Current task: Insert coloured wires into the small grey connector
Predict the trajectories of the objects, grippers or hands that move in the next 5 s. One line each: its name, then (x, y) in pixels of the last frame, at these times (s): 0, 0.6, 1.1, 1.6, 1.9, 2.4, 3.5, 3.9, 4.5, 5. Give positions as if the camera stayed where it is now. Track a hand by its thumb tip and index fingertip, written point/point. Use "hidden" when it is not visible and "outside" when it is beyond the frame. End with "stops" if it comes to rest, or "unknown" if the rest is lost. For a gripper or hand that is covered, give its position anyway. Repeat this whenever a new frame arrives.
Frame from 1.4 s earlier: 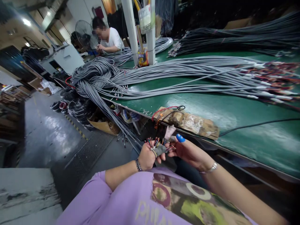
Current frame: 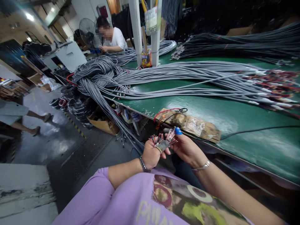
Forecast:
bunch of grey cables with coloured wire ends: (157, 140) (156, 145) (164, 155) (156, 146) (157, 152) (151, 145) (158, 138) (157, 141) stops
left hand: (168, 141)/(167, 148) (168, 146)/(165, 155) (179, 165)/(172, 167) (169, 148)/(165, 157) (174, 159)/(167, 165) (162, 146)/(161, 156) (171, 145)/(165, 150) (171, 148)/(165, 153) (171, 144)/(167, 151) (172, 144)/(167, 152)
right hand: (175, 128)/(167, 135) (178, 131)/(169, 138) (169, 149)/(168, 151) (168, 150)/(170, 153) (166, 152)/(168, 155) (166, 147)/(167, 152) (177, 128)/(166, 134) (181, 128)/(169, 135) (178, 128)/(168, 137) (176, 127)/(167, 132)

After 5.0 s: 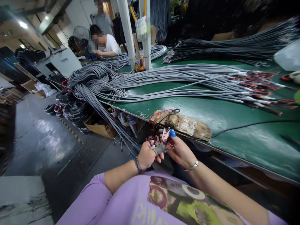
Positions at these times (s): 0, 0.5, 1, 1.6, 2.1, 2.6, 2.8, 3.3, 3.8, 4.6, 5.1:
bunch of grey cables with coloured wire ends: (154, 142) (153, 144) (154, 143) (151, 146) (152, 143) (153, 143) (154, 143) (151, 146) (154, 150) (146, 142) (150, 142)
left hand: (166, 144)/(163, 153) (164, 145)/(162, 154) (164, 143)/(164, 153) (161, 146)/(160, 155) (163, 144)/(162, 152) (164, 143)/(163, 153) (165, 143)/(163, 152) (163, 147)/(160, 158) (166, 154)/(161, 160) (160, 146)/(157, 148) (162, 148)/(160, 148)
right hand: (170, 128)/(162, 134) (168, 130)/(163, 133) (170, 129)/(161, 133) (174, 129)/(164, 136) (167, 132)/(165, 138) (169, 128)/(163, 134) (169, 128)/(163, 132) (168, 140)/(163, 144) (159, 151)/(162, 151) (170, 130)/(166, 138) (171, 129)/(163, 136)

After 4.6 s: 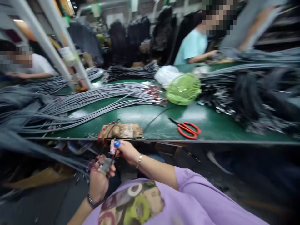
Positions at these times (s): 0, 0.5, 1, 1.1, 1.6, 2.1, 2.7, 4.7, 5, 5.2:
bunch of grey cables with coloured wire ends: (98, 162) (103, 160) (102, 159) (103, 159) (103, 158) (107, 158) (106, 157) (106, 159) (105, 159) (106, 162)
right hand: (115, 141)/(117, 148) (117, 139)/(115, 147) (116, 137)/(109, 146) (116, 137)/(109, 146) (117, 137)/(110, 146) (116, 139)/(111, 150) (117, 139)/(110, 148) (118, 139)/(111, 150) unknown

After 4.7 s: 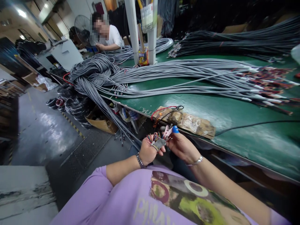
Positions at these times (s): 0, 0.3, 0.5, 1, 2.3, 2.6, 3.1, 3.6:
bunch of grey cables with coloured wire ends: (154, 138) (154, 138) (154, 141) (157, 145) (154, 138) (154, 142) (154, 142) (157, 146)
left hand: (164, 139)/(163, 148) (164, 140)/(163, 148) (163, 141)/(162, 149) (168, 149)/(162, 154) (166, 140)/(164, 148) (166, 145)/(163, 151) (166, 146)/(162, 154) (169, 149)/(165, 156)

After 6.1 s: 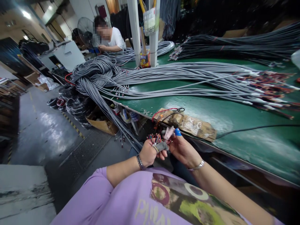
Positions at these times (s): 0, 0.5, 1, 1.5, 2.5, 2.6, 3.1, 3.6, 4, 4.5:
bunch of grey cables with coloured wire ends: (155, 139) (157, 147) (152, 142) (153, 138) (152, 142) (152, 142) (153, 139) (155, 138) stops
left hand: (166, 142)/(166, 151) (170, 149)/(165, 156) (161, 143)/(162, 154) (165, 141)/(163, 149) (162, 143)/(161, 151) (162, 143)/(161, 151) (163, 140)/(161, 147) (165, 138)/(165, 144) stops
right hand: (176, 129)/(163, 137) (166, 147)/(166, 148) (165, 147)/(167, 150) (170, 131)/(167, 137) (175, 139)/(166, 144) (168, 146)/(166, 148) (173, 131)/(168, 136) (177, 126)/(161, 132) (176, 126)/(162, 133) (177, 126)/(165, 130)

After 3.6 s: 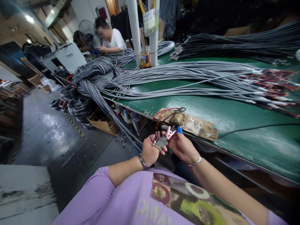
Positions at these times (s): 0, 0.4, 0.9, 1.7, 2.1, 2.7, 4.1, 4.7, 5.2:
bunch of grey cables with coloured wire ends: (156, 137) (157, 138) (157, 138) (153, 140) (150, 140) (160, 150) (151, 143) (148, 142) (151, 143)
left hand: (166, 138)/(166, 144) (167, 139)/(167, 144) (166, 139)/(165, 145) (163, 140)/(162, 147) (159, 140)/(164, 147) unknown
right hand: (178, 126)/(162, 132) (177, 126)/(163, 133) (178, 125)/(166, 130) (182, 128)/(169, 133) (184, 136)/(174, 142) (164, 147)/(165, 148) (164, 144)/(167, 148) (163, 146)/(166, 149) (162, 146)/(164, 149)

